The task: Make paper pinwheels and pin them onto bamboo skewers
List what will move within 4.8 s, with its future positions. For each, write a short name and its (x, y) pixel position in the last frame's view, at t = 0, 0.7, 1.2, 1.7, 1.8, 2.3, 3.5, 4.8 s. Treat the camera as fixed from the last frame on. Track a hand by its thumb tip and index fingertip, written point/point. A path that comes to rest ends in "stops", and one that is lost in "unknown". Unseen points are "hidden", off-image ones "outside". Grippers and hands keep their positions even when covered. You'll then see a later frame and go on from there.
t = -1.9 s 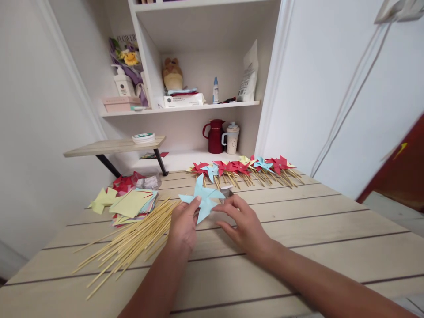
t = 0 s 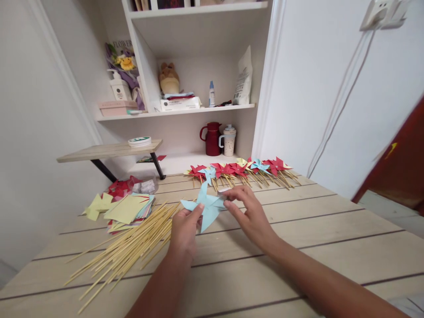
light blue paper pinwheel: (205, 205) (213, 210) (215, 210) (214, 211) (214, 211) (207, 208) (202, 203) (215, 214)
left hand: (206, 204)/(204, 208) (215, 207)/(212, 213) (216, 208)/(213, 215) (217, 209)/(213, 216) (218, 209)/(214, 216) (208, 205)/(206, 210) (205, 202)/(203, 207) (219, 211)/(218, 214)
right hand: (226, 203)/(221, 198) (224, 206)/(226, 208) (223, 206)/(226, 209) (222, 206)/(224, 209) (222, 206)/(224, 210) (227, 201)/(222, 201) (214, 219)/(208, 215) (222, 206)/(225, 208)

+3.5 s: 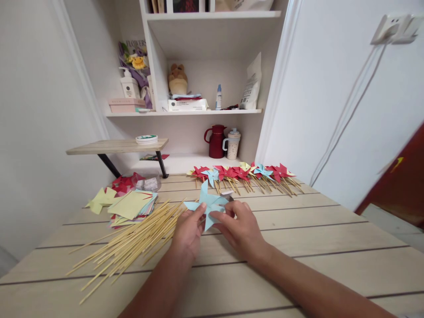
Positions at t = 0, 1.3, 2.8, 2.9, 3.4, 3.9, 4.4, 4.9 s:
light blue paper pinwheel: (207, 203) (219, 215) (217, 217) (217, 218) (217, 217) stops
left hand: (209, 203)/(207, 207) (224, 212)/(222, 216) (219, 214)/(217, 214) stops
right hand: (218, 221)/(212, 216) (226, 207)/(229, 210) (230, 222)/(225, 225) (232, 220)/(224, 223) (231, 215)/(226, 208) (233, 218)/(221, 219) (235, 210)/(226, 208) (231, 219)/(222, 219)

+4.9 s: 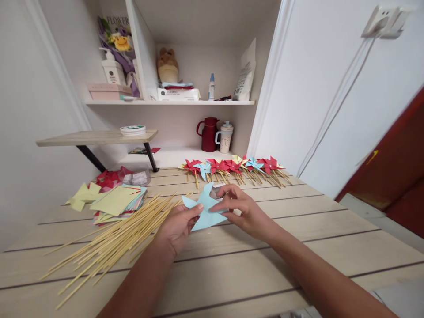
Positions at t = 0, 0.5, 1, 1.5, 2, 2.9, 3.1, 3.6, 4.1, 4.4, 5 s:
light blue paper pinwheel: (205, 208) (210, 210) (211, 211) (211, 211) (213, 209) (213, 212) (211, 213) (210, 206) (214, 207) (214, 209) (213, 213)
left hand: (209, 206)/(207, 206) (214, 208)/(210, 215) (214, 210)/(212, 216) (215, 209)/(212, 215) (217, 210)/(214, 216) (218, 211)/(213, 219) (215, 211)/(210, 219) (214, 206)/(209, 212) (218, 207)/(215, 212) (203, 192)/(209, 198) (197, 191)/(193, 187)
right hand: (222, 212)/(212, 213) (218, 216)/(220, 218) (220, 215)/(222, 218) (221, 214)/(224, 218) (220, 214)/(224, 218) (220, 215)/(224, 218) (219, 212)/(224, 215) (216, 208)/(215, 198) (218, 209)/(223, 211) stops

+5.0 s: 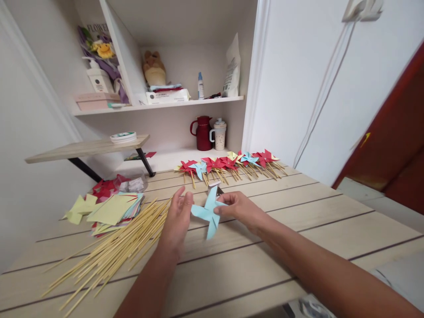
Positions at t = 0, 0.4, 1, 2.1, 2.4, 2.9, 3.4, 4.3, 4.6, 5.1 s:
light blue paper pinwheel: (209, 213) (212, 206) (210, 208) (196, 200) (180, 194) (184, 196) (180, 195) (184, 197) stops
left hand: (191, 193)/(188, 189) (202, 208)/(199, 196) (210, 211)/(213, 212) (198, 203)/(197, 203) (186, 197)/(183, 198) (189, 199)/(188, 198) (185, 197)/(184, 197) (188, 200)/(187, 199) stops
right hand: (215, 212)/(220, 212) (219, 206)/(219, 208) (216, 210)/(214, 211) (214, 197)/(213, 201) (226, 186)/(224, 189) (219, 187)/(217, 189) (216, 193)/(216, 194) (221, 183)/(224, 187) (219, 184)/(220, 190) (216, 189)/(218, 193)

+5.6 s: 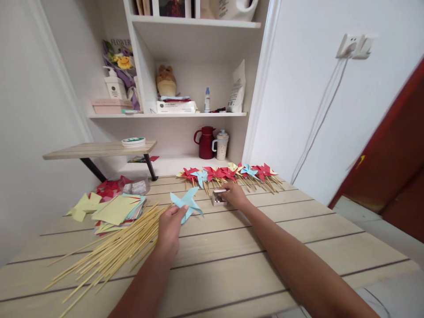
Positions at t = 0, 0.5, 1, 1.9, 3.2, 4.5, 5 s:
light blue paper pinwheel: (187, 202) (185, 203) (189, 203) (190, 204) (202, 208) (197, 208) (189, 206)
left hand: (191, 206)/(190, 205) (189, 205)/(188, 205) (193, 207)/(192, 206) (193, 208)/(192, 209) (204, 213)/(203, 214) (200, 210)/(198, 209) (193, 209)/(191, 208)
right hand: (220, 195)/(219, 193) (219, 201)/(219, 199) (218, 201)/(217, 201) (221, 187)/(218, 180) (204, 214)/(208, 216) (207, 208)/(208, 207) (227, 208)/(225, 208)

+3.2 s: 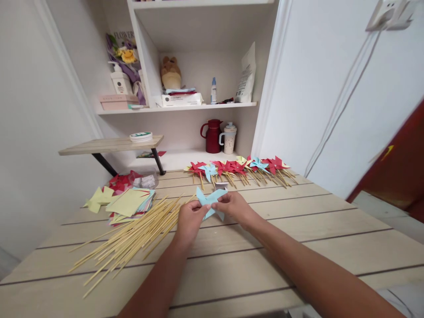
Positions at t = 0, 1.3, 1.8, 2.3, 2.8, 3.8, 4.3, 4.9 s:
light blue paper pinwheel: (210, 201) (205, 201) (197, 199) stops
left hand: (212, 206)/(211, 207) (208, 203)/(206, 202) (201, 202)/(199, 201) stops
right hand: (212, 207)/(216, 209) (215, 201)/(216, 200) (235, 201)/(234, 202) (236, 207)/(234, 208) (233, 209)/(231, 210) stops

